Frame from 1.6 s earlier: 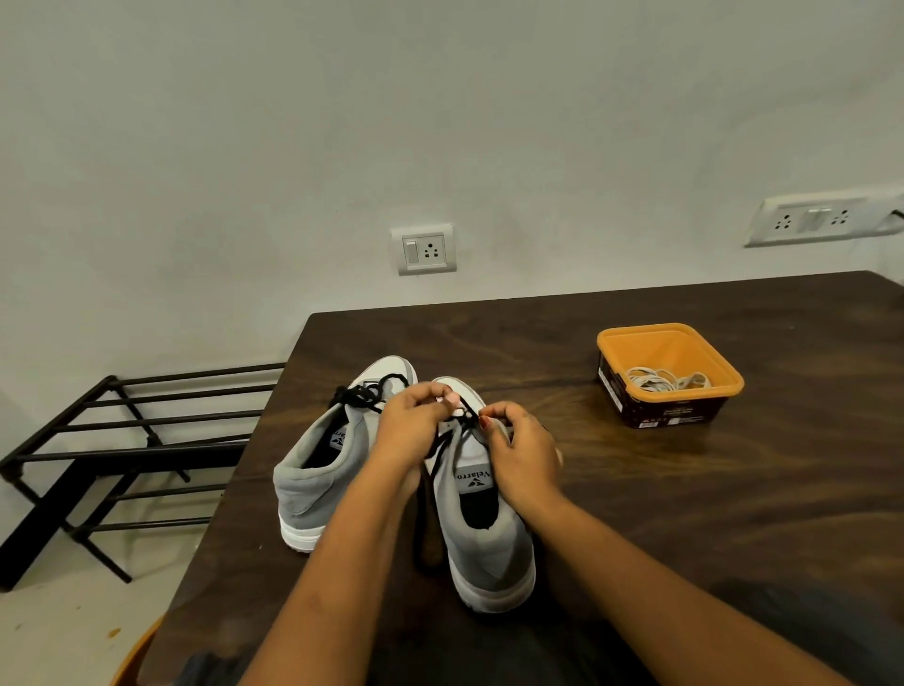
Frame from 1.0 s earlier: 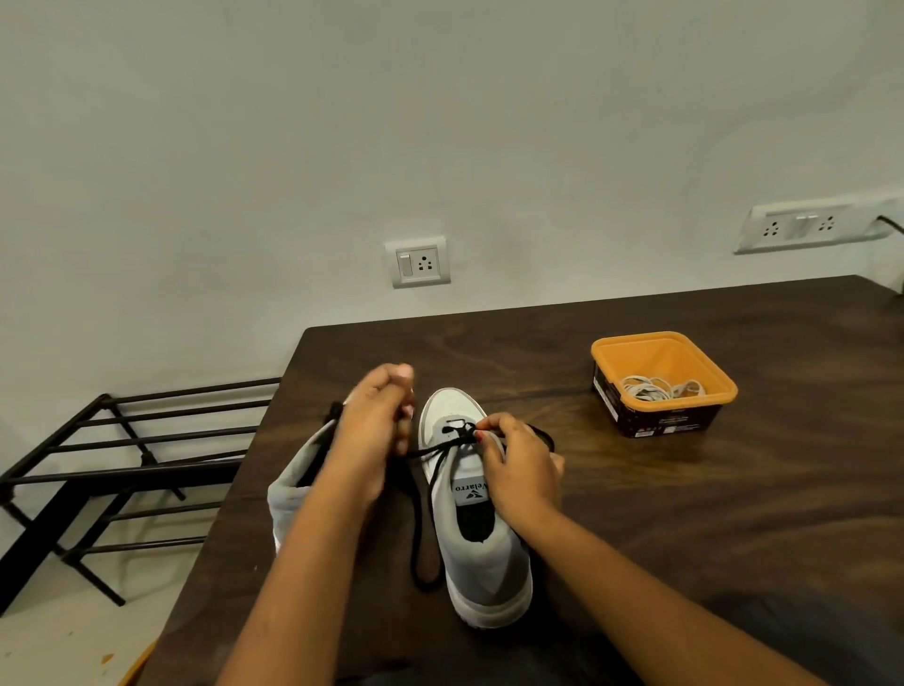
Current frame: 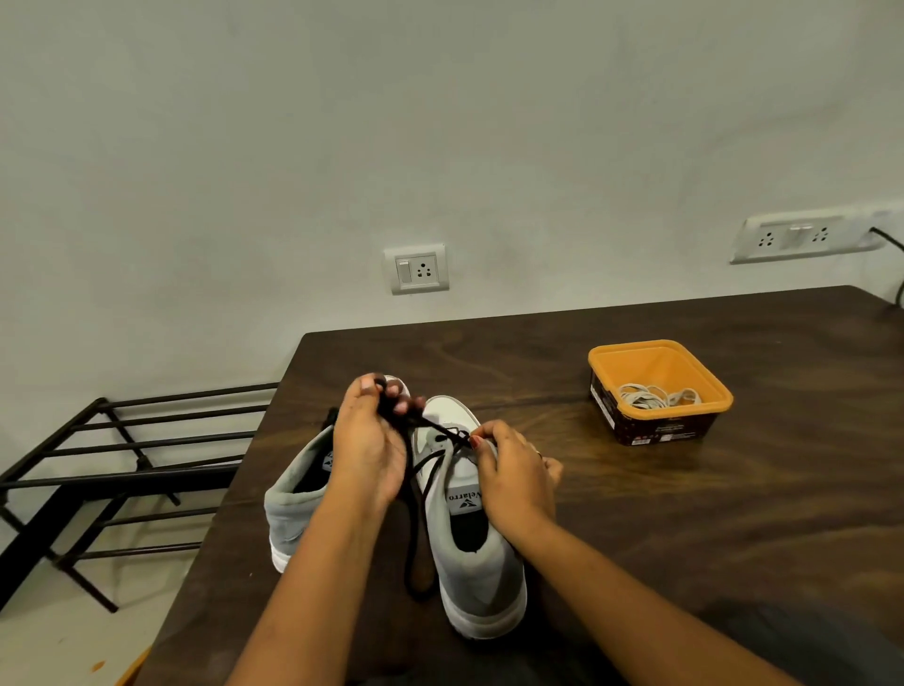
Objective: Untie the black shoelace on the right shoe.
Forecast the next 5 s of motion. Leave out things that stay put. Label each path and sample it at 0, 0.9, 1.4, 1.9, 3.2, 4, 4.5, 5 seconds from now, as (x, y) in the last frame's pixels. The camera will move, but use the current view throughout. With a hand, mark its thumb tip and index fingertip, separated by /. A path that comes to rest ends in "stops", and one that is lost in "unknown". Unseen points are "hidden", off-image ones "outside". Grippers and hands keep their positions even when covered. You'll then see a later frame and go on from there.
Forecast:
black shoelace: (427, 438) (436, 438) (418, 480) (455, 446) (459, 449) (462, 451) (508, 413) (459, 444)
left hand: (373, 379)/(384, 380) (416, 397)/(429, 407) (358, 374)/(358, 394) (448, 459)/(446, 437) (438, 444)/(437, 458) (437, 443)/(433, 462) stops
right hand: (481, 432)/(474, 431) (484, 432)/(476, 432) (482, 431)/(475, 434) (468, 434)/(449, 435) (453, 451)/(454, 440) (447, 456)/(443, 446) (524, 366)/(518, 370) (452, 439)/(448, 447)

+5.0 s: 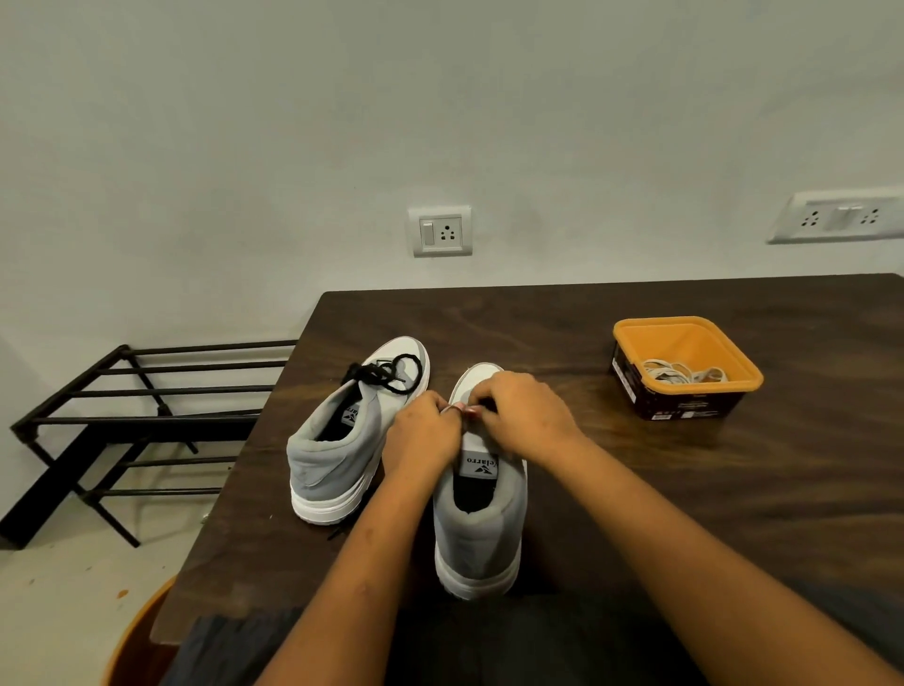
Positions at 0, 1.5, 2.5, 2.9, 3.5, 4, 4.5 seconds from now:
gray and white sneaker: (479, 484) (506, 494) (495, 499) (513, 492) (506, 497) stops
black shoelace: (480, 406) (582, 424) (553, 416) (453, 400) (505, 419) (430, 414) (502, 421)
left hand: (453, 402)/(449, 419) (487, 408)/(480, 407) (486, 407)/(487, 418) (411, 346)/(416, 346) (501, 404)/(501, 414) (380, 326)/(381, 324) (501, 400)/(500, 403)
right hand: (474, 400)/(469, 407) (505, 416)/(500, 415) (506, 414)/(498, 405) (530, 410)/(521, 407) (518, 413)/(515, 412) (517, 409)/(515, 403) (517, 413)/(514, 403)

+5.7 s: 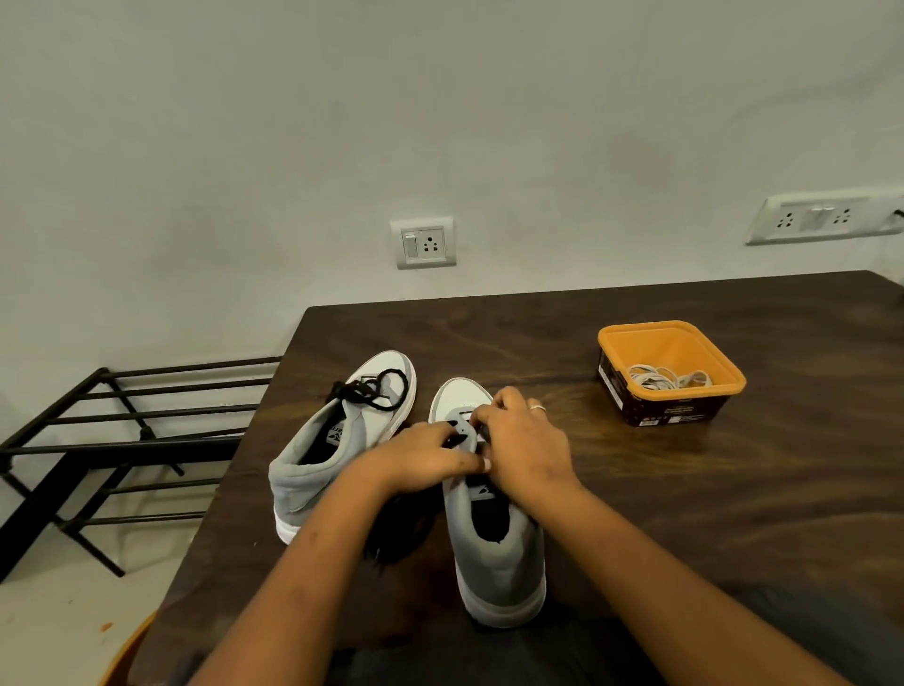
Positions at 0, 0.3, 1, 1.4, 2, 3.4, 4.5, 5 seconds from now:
black shoelace: (403, 521) (469, 426) (486, 414) (529, 379) (500, 398) (497, 413) (526, 414) (516, 411)
left hand: (488, 464)/(465, 434) (459, 429)/(453, 423) (445, 421)/(445, 420) (444, 420)/(441, 419) (444, 421)/(441, 422) (445, 419)/(442, 419) (462, 423)/(472, 407) (452, 425)/(469, 405)
right hand: (479, 441)/(472, 406) (469, 436)/(467, 411) (466, 413)/(477, 408) (580, 342)/(572, 342) (501, 363)/(485, 374) (487, 421)/(498, 421) (497, 417)/(501, 413) (511, 408)/(502, 410)

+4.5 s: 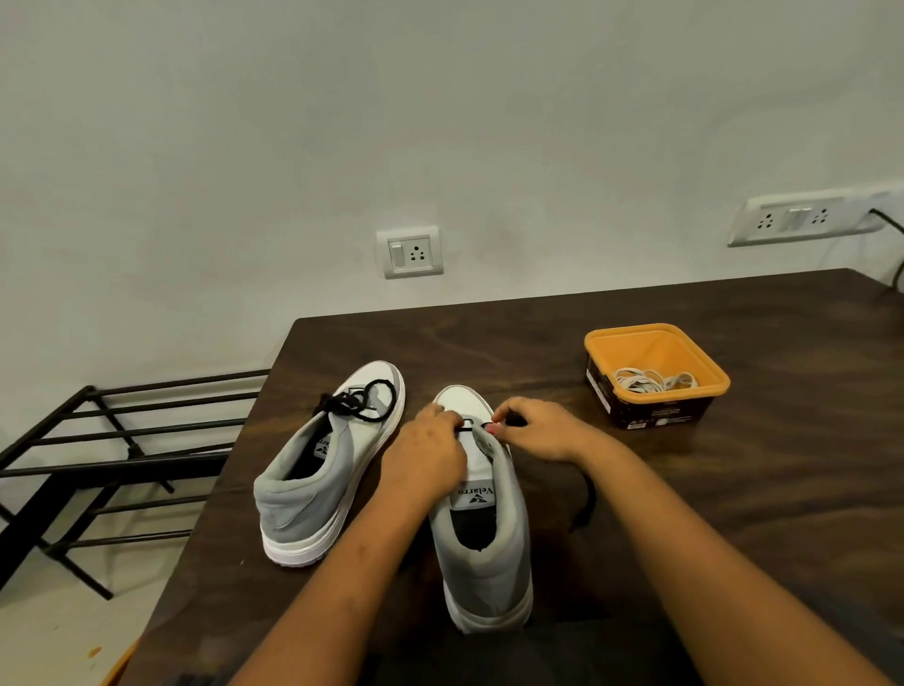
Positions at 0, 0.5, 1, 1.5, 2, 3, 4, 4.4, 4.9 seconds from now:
black shoelace: (513, 421) (503, 418) (531, 434) (541, 389) (495, 421) (500, 420) (491, 421) (511, 420) (548, 396)
left hand: (449, 432)/(459, 416) (439, 434)/(457, 414) (436, 433)/(455, 414) (430, 437)/(449, 415) (442, 433)/(455, 416) (446, 433)/(461, 416) (443, 433)/(455, 415) (446, 436)/(462, 420) (435, 431)/(451, 413)
right hand: (484, 425)/(489, 420) (498, 415)/(489, 418) (514, 382)/(505, 390) (550, 377)/(529, 372) (489, 426)/(482, 420) (486, 426)/(491, 423) (484, 424)/(482, 417) (485, 430)/(504, 438) (547, 339)/(549, 363)

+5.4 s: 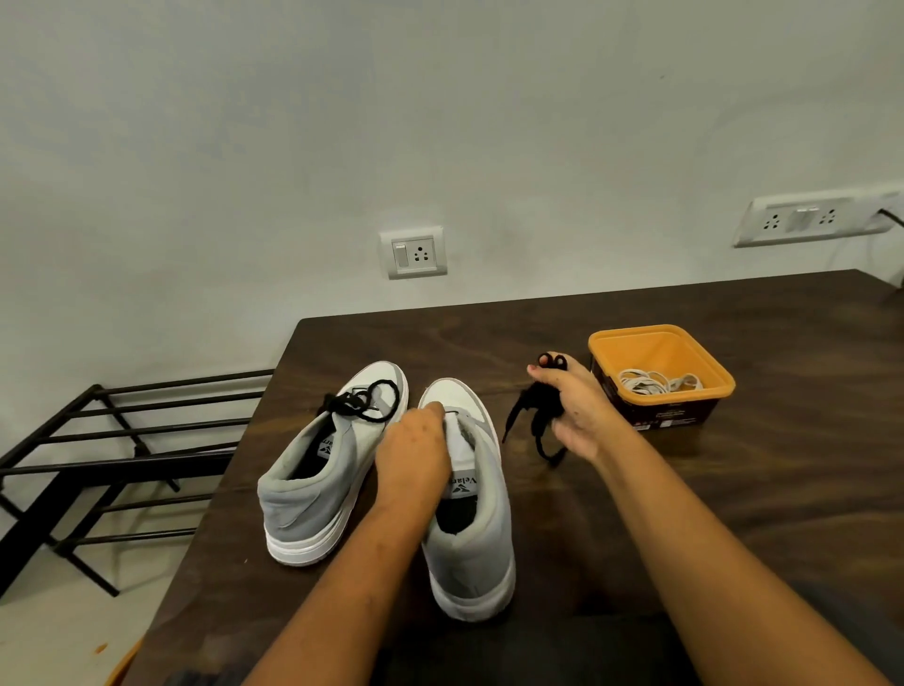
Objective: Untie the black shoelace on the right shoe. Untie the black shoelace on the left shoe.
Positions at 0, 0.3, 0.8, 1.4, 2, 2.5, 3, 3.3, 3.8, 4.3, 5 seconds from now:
gray and white sneaker: (465, 501) (447, 492) (452, 480) (454, 465) (459, 458) (459, 458) (459, 458) (459, 458) (459, 458) (450, 461) (501, 435)
gray and white sneaker: (325, 464) (325, 464) (325, 464) (325, 464) (325, 464) (325, 464) (325, 464) (325, 464) (325, 464) (331, 455) (403, 498)
black shoelace: (540, 405) (541, 442) (552, 451) (529, 436) (259, 416) outside outside outside outside hidden hidden
black shoelace: (356, 403) (356, 403) (356, 403) (356, 403) (356, 403) (356, 403) (356, 403) (356, 403) (356, 403) (356, 403) (413, 423)
left hand: (430, 425)/(439, 409) (415, 414)/(418, 387) (416, 435)/(435, 410) (417, 415)/(432, 398) (275, 462)/(249, 362) outside outside outside (115, 510)/(126, 500) (334, 453)/(332, 438) (392, 455)/(399, 449)
right hand: (527, 369)/(535, 364) (552, 425)/(529, 398) (579, 500)/(547, 434) (540, 446)/(530, 426) (248, 440)/(233, 413) outside outside/(122, 685) outside (114, 537)/(73, 519) (413, 497)/(403, 419) (484, 453)/(478, 393)

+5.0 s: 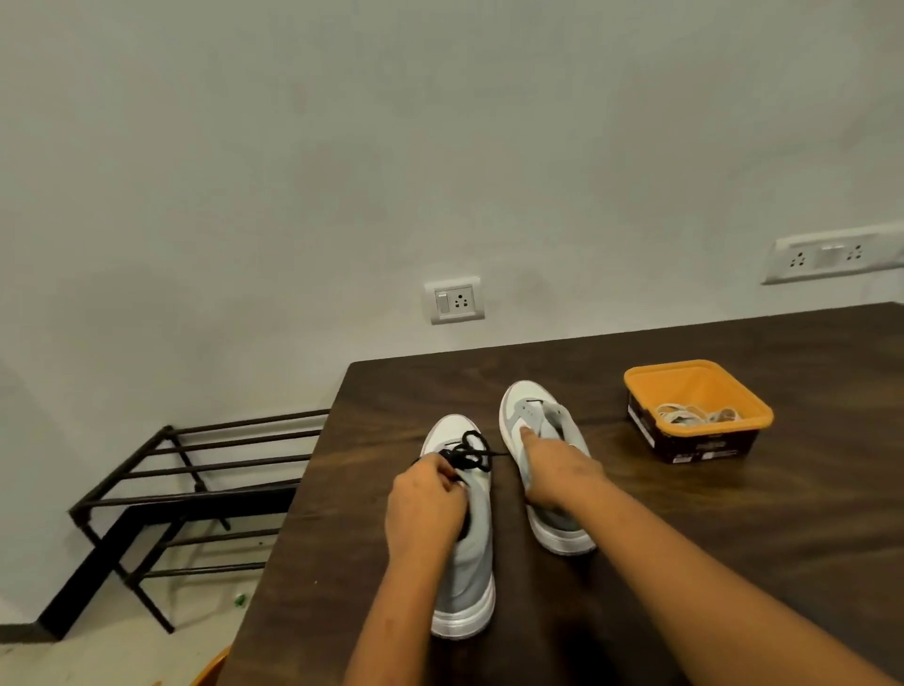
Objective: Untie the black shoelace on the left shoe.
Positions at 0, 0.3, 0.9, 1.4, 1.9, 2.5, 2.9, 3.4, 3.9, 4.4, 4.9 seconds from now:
black shoelace: (463, 455) (465, 455) (450, 461) (457, 461) (468, 444) (453, 458) (478, 424) (463, 454) (429, 457) (464, 446) (467, 431)
left hand: (451, 481)/(456, 475) (449, 472)/(449, 448) (449, 475)/(439, 454) (452, 473)/(434, 448) (448, 473)/(432, 444) (449, 469)/(436, 449) (440, 466)/(450, 445) (451, 458)/(458, 467) (346, 448)/(352, 444) (403, 457)/(414, 440) (450, 455)/(453, 459)
right hand: (532, 481)/(523, 426) (499, 428)/(494, 413) (463, 473)/(451, 456) (465, 468)/(443, 453) (509, 350)/(495, 355) (456, 449)/(467, 453) (503, 347)/(490, 362) (466, 441)/(452, 424) (460, 449)/(463, 459) (488, 398)/(469, 395) (483, 330)/(480, 342)

